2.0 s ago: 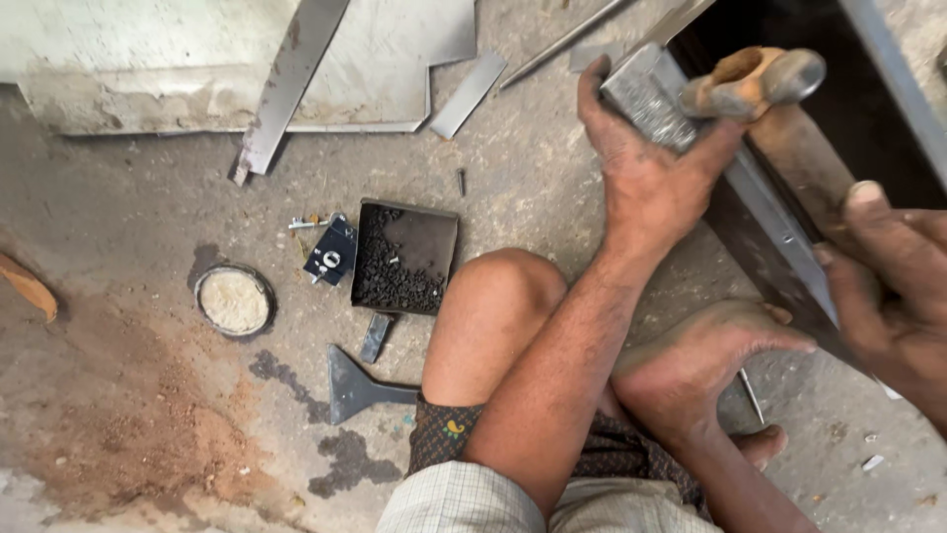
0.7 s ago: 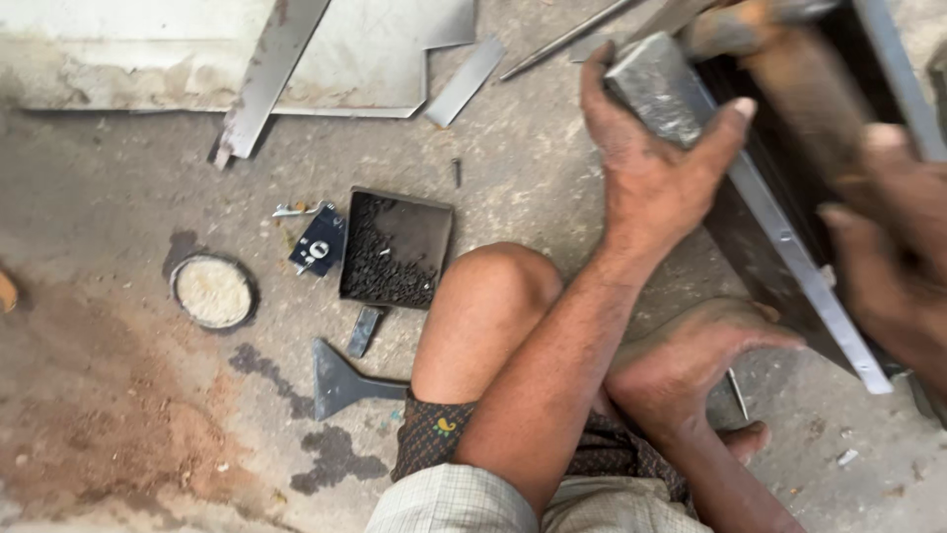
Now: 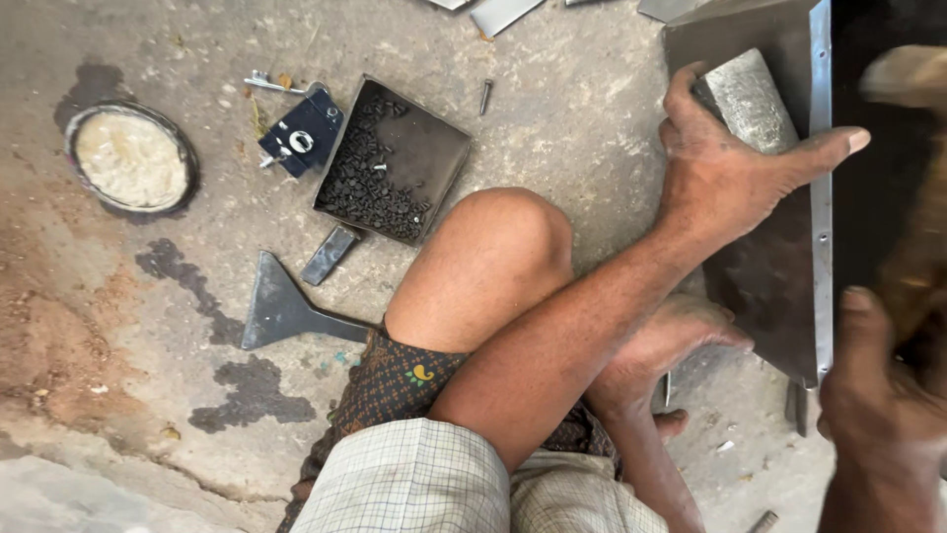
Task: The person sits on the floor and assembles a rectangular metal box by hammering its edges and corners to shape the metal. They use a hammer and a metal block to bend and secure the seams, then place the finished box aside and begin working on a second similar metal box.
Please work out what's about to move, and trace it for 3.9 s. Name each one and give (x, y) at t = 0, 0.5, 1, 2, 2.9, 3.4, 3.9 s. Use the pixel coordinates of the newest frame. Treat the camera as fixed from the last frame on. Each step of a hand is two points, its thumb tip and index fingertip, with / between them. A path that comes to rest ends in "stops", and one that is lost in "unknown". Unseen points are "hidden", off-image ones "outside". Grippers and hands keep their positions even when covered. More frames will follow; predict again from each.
ball-peen hammer with wooden handle: (920, 222) (942, 160) outside (751, 421) (820, 495) stops
small steel block: (747, 104) (745, 98) (698, 87) (693, 135) stops
long rectangular sheet-metal box: (836, 200) (831, 191) (885, 187) (925, 195) outside (938, 318) (872, 259)
left hand: (862, 150)/(687, 73) (852, 143)/(683, 71) (807, 88)/(665, 56) (853, 299)/(929, 251) unknown
right hand: (856, 314)/(881, 301) (856, 252)/(942, 207) outside (744, 436)/(760, 418) outside (902, 478)/outside (851, 373)/(854, 347)

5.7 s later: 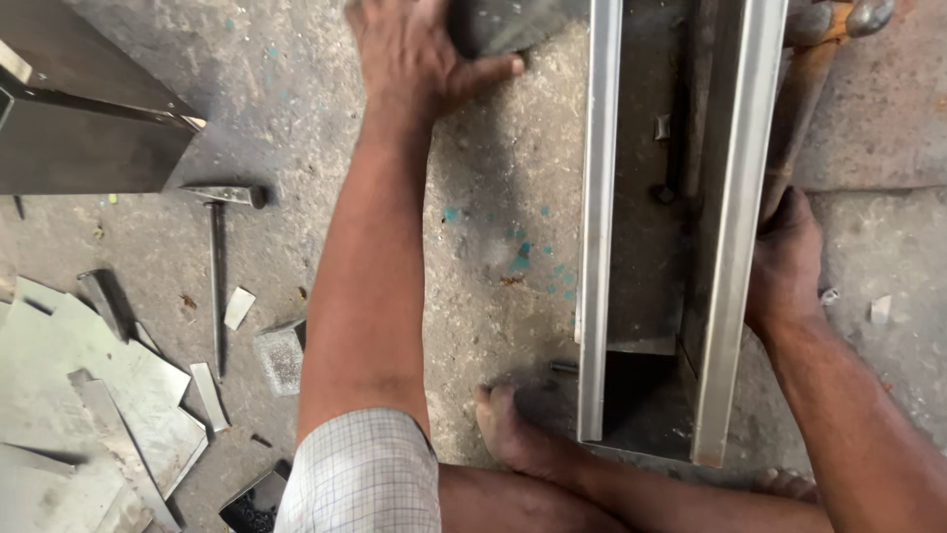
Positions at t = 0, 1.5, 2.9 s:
ball-peen hammer with wooden handle: (792, 126) outside outside
long rectangular sheet-metal box: (666, 222) (646, 178) (644, 151)
dark curved metal slab: (511, 22) (460, 120) (460, 120)
left hand: (509, 72)/outside (754, 171)/(672, 87) (729, 29)/(711, 44)
right hand: (716, 214)/(737, 188) (878, 144)/(922, 51) (893, 186)/(943, 91)

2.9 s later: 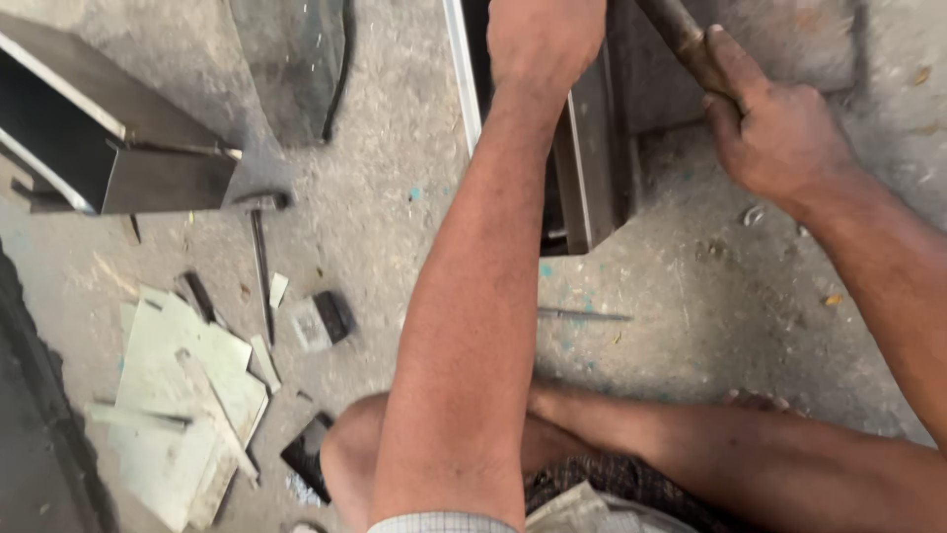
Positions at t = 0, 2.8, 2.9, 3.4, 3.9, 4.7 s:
ball-peen hammer with wooden handle: (688, 44) (706, 186) (724, 178) (694, 115) (681, 78) (676, 57)
long rectangular sheet-metal box: (570, 118) hidden hidden hidden hidden (541, 174)
right hand: (712, 105)/(725, 20) (759, 262)/(762, 201) (758, 253)/(765, 194) (742, 195)/(746, 128) (728, 155)/(732, 80) (687, 82)/(687, 37)

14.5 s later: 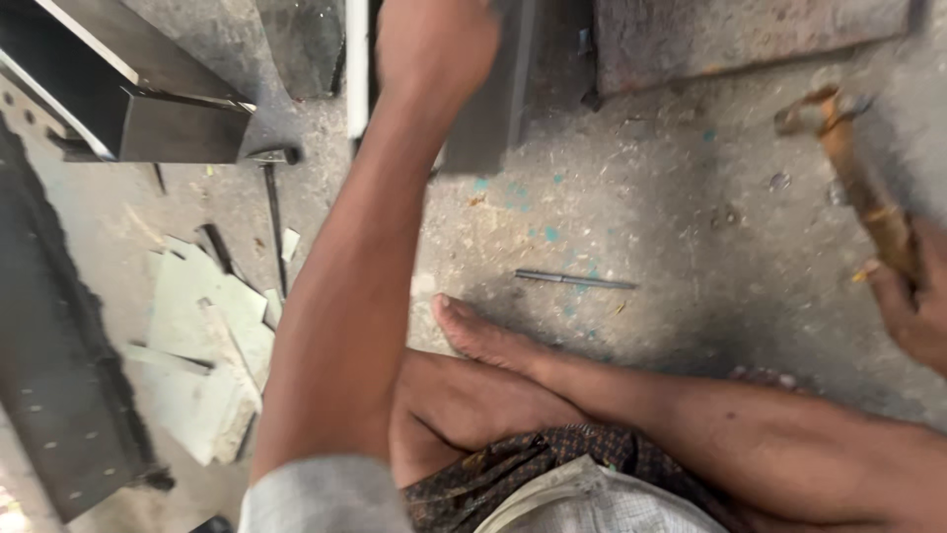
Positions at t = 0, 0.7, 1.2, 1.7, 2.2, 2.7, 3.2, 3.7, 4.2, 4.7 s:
ball-peen hammer with wooden handle: (861, 192) (907, 177) (901, 176) outside outside outside outside outside outside outside
long rectangular sheet-metal box: (451, 74) (411, 114) (319, 90) (293, 186) (293, 186) (306, 180) (357, 166) (336, 162) (310, 181) (342, 141)
left hand: (469, 13)/(451, 18) (459, 81)/(398, 15) (378, 119)/(287, 80) (270, 256)/(283, 240) (263, 204)/(308, 173) (248, 159)/(282, 89) (333, 138)/(351, 84) (267, 244)/(280, 202) (298, 328)/(327, 266) (396, 299)/(398, 283)
right hand: (869, 271)/(891, 241) (895, 257)/(905, 259) (882, 264)/(905, 246) (881, 255)/(927, 227) (354, 275)/(423, 191) (328, 178)/(358, 108) (351, 160)/(382, 94) (509, 233)/(556, 176) (506, 285)/(543, 223) (858, 256)/(945, 222)

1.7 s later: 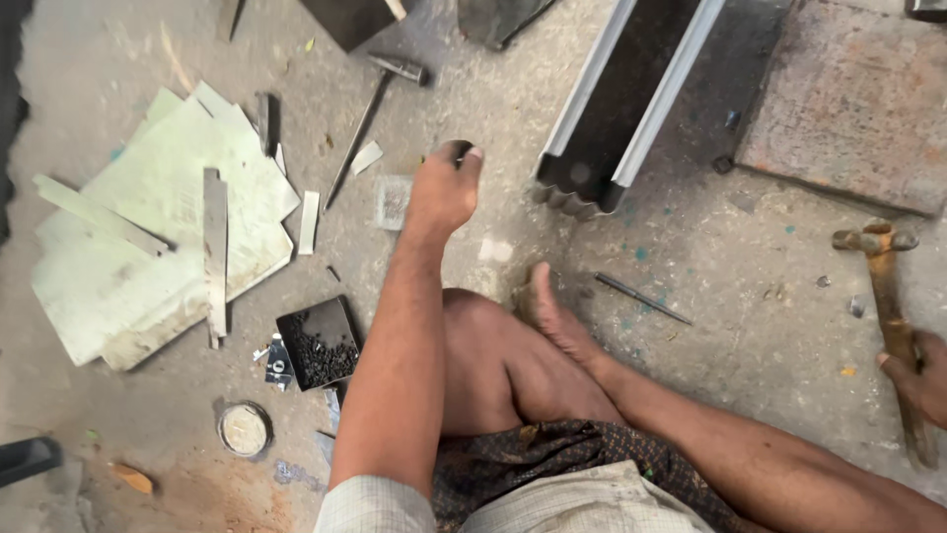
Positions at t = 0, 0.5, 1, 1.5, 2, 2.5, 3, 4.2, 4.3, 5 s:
ball-peen hammer with wooden handle: (892, 323) (901, 264) (901, 264) (901, 264) (901, 264) (901, 264) (911, 321) (623, 97) (632, 113) (772, 37)
long rectangular sheet-metal box: (629, 89) (629, 89) (626, 97) (645, 111) (632, 99) (616, 100) stops
left hand: (476, 149)/(473, 144) (534, 99)/(541, 101) (591, 55)/(606, 26) (654, 80)/(653, 54) (517, 133)/(493, 111) (551, 210)/(548, 179) (591, 232)/(582, 223) (603, 222)/(601, 215) (601, 220)/(599, 217) (613, 212)/(601, 212)
right hand: (869, 337)/(894, 328) (661, 181)/(697, 152) (685, 101)/(668, 72) (706, 98)/(676, 74) (748, 209)/(751, 193) (667, 260)/(705, 227) (866, 331)/(923, 321) (596, 145)/(566, 95) (615, 153)/(584, 110) (727, 143)/(710, 65)

